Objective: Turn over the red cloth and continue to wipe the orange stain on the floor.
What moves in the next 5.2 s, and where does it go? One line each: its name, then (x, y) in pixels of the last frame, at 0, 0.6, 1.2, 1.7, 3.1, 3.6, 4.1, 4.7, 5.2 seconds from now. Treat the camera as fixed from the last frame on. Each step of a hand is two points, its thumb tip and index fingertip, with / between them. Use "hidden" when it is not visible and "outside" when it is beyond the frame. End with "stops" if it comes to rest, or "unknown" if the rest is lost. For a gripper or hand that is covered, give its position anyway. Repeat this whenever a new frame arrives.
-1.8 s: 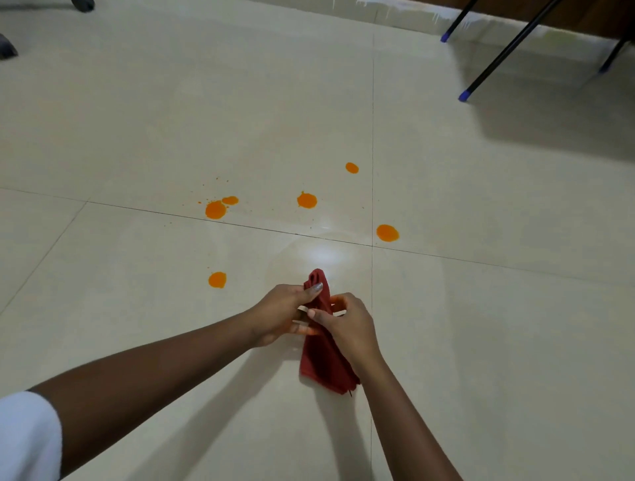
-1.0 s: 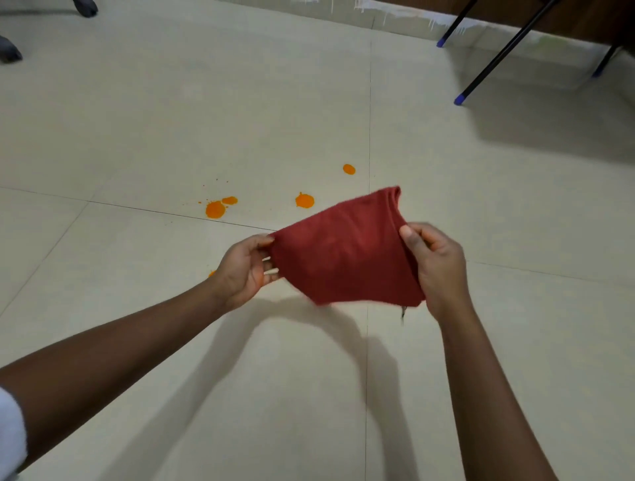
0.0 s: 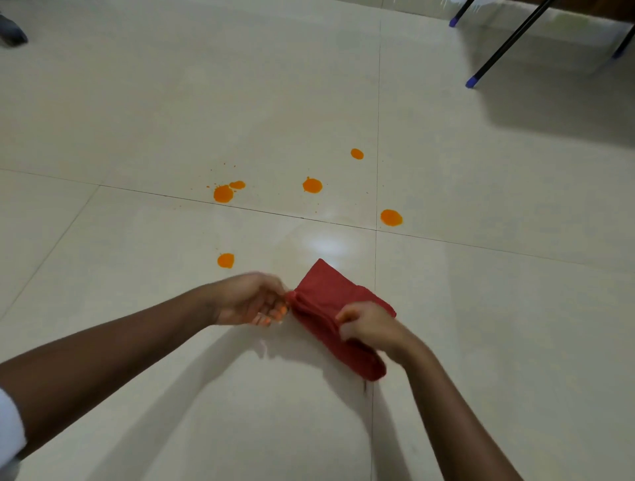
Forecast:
red cloth: (332, 309) (329, 311) (225, 279) (215, 262) (250, 182) (262, 202) (225, 242) (145, 224) (154, 236)
left hand: (289, 298)/(288, 307) (247, 305)/(235, 272) (199, 311)/(161, 260) (170, 313)/(125, 261) (188, 255)/(144, 208) (190, 253)/(150, 208) (147, 264)/(103, 226) (121, 249)/(65, 224) (117, 249)/(67, 224)
right hand: (340, 335)/(334, 328) (297, 325)/(289, 304) (189, 297)/(179, 277) (180, 272)/(181, 255) (227, 178)/(228, 160) (238, 196)/(243, 178) (194, 245)/(195, 226) (112, 233)/(104, 220) (118, 242)/(119, 228)

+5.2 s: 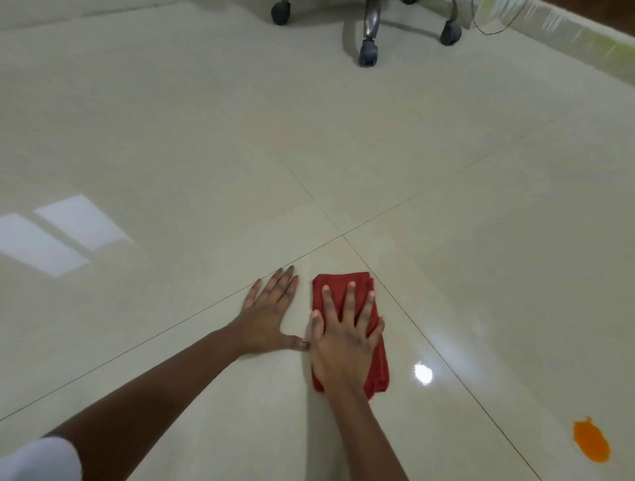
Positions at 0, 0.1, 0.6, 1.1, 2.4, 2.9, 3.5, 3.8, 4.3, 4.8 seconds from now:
red cloth: (348, 332) (354, 325) (282, 335) (251, 298) outside outside outside outside (535, 392) (491, 334)
left hand: (316, 349)/(296, 268) (297, 355)/(284, 271) (221, 372)/(198, 282) (224, 368)/(189, 279) outside/(430, 364) outside/(490, 383) outside/(488, 381) outside/(488, 371) (493, 386)/(451, 284) (441, 339)/(418, 262)
right hand: (317, 315)/(326, 292) (327, 305)/(337, 281) (245, 339)/(241, 310) (216, 298)/(210, 273) (433, 473)/(445, 431) (505, 470)/(519, 433) (570, 478)/(565, 435) (532, 480)/(516, 437) (497, 366)/(499, 336) (459, 317)/(458, 292)

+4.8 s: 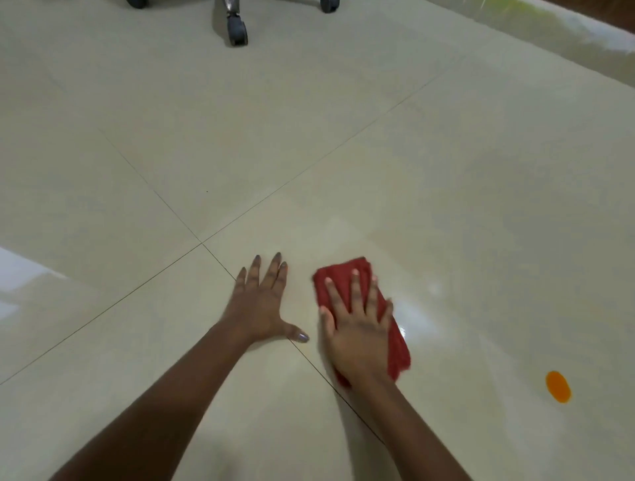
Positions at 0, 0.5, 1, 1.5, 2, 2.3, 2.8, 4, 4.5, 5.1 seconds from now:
red cloth: (360, 319) (331, 269) (333, 335) (342, 420) outside outside outside outside outside (539, 410)
left hand: (311, 337)/(285, 258) (310, 333)/(283, 256) (291, 374)/(257, 289) (277, 440)/(240, 371) (383, 477)/(350, 381) outside/(380, 415) outside/(464, 409) outside/(556, 456) outside/(496, 389) (524, 472)/(462, 348)
right hand: (325, 309)/(330, 281) (298, 260)/(298, 235) (295, 325)/(304, 296) (304, 428)/(292, 387) (432, 475)/(434, 425) outside outside outside (617, 461)/(627, 425) (508, 388)/(511, 353)

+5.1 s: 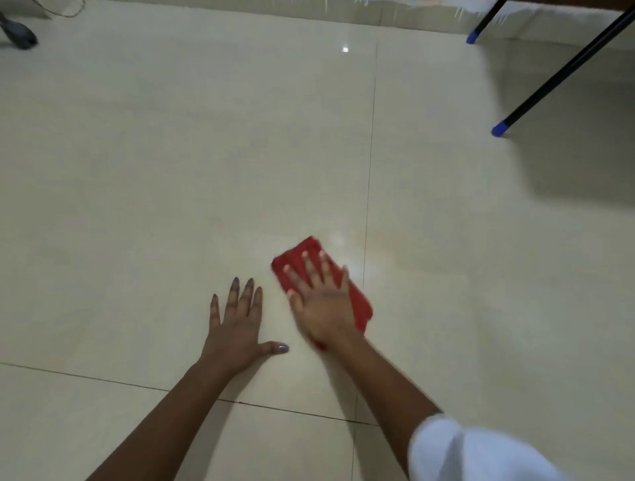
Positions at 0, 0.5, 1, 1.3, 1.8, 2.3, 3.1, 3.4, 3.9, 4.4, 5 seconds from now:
red cloth: (321, 292) (302, 271) (273, 242) (329, 237) (298, 279) (355, 346) (296, 441) (449, 383) (518, 406) (440, 258) (313, 240)
left hand: (289, 344)/(256, 284) (261, 348)/(228, 285) (235, 324)/(207, 261) (222, 301)/(192, 242) (219, 300)/(189, 243) (266, 353)/(245, 322) (213, 446)/(184, 381) (322, 413)/(302, 357) (379, 356)/(366, 298) (300, 260)/(307, 217) (213, 240)/(193, 195)
right hand: (293, 291)/(289, 265) (274, 271)/(271, 246) (246, 241)/(244, 221) (303, 230)/(302, 211) (270, 283)/(261, 261) (325, 357)/(311, 326) (266, 466)/(245, 433) (415, 374)/(415, 341) (493, 371)/(515, 350) (415, 239)/(425, 220) (287, 229)/(295, 212)

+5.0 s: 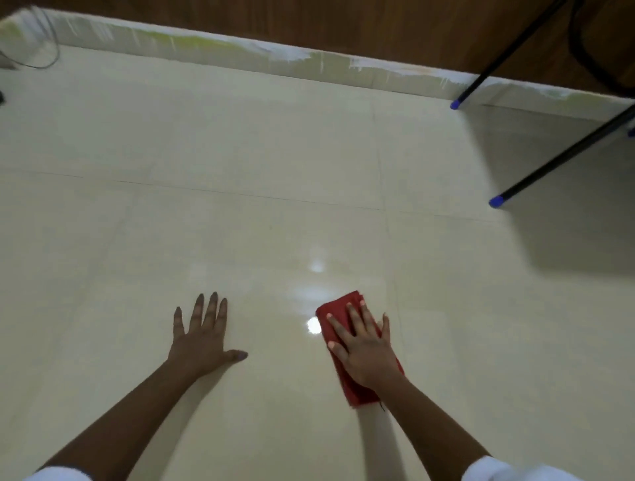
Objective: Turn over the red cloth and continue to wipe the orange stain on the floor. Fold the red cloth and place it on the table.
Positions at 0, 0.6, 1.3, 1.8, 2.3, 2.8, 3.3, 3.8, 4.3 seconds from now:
red cloth: (358, 347) (279, 305) (283, 241) (232, 282) (201, 355) (255, 339) (255, 363) (289, 205) hidden
left hand: (249, 349)/(221, 295) (216, 326)/(184, 273) (199, 314)/(168, 266) (173, 330)/(138, 294) (141, 397)/(83, 358) (209, 395)/(165, 343) (219, 334)/(225, 346) (270, 156)/(267, 164) unknown
right hand: (334, 341)/(331, 309) (254, 307)/(242, 284) (260, 235)/(257, 218) (206, 286)/(192, 267) (174, 371)/(151, 352) (230, 345)/(214, 322) (247, 336)/(233, 318) (365, 170)/(348, 142) unknown

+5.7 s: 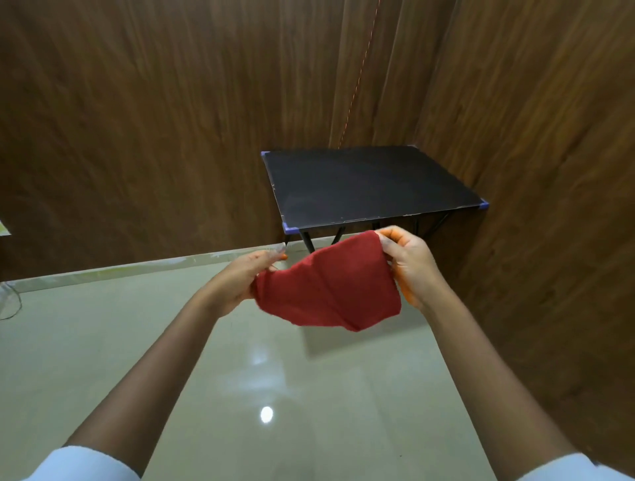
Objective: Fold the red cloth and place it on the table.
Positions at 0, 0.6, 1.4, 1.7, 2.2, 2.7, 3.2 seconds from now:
red cloth: (335, 285) (327, 239) (340, 196) (362, 197) (356, 179) (317, 165) (302, 180)
left hand: (288, 247)/(292, 260) (323, 212)/(325, 213) (334, 179)/(338, 181) (345, 181)/(348, 179) (325, 172)/(326, 168) (297, 159)/(300, 158) (294, 171)/(298, 169)
right hand: (375, 235)/(366, 239) (375, 209)/(369, 226) (374, 189)/(367, 199) (389, 185)/(386, 188) (381, 164)/(380, 166) (334, 153)/(335, 142) (313, 166)/(313, 168)

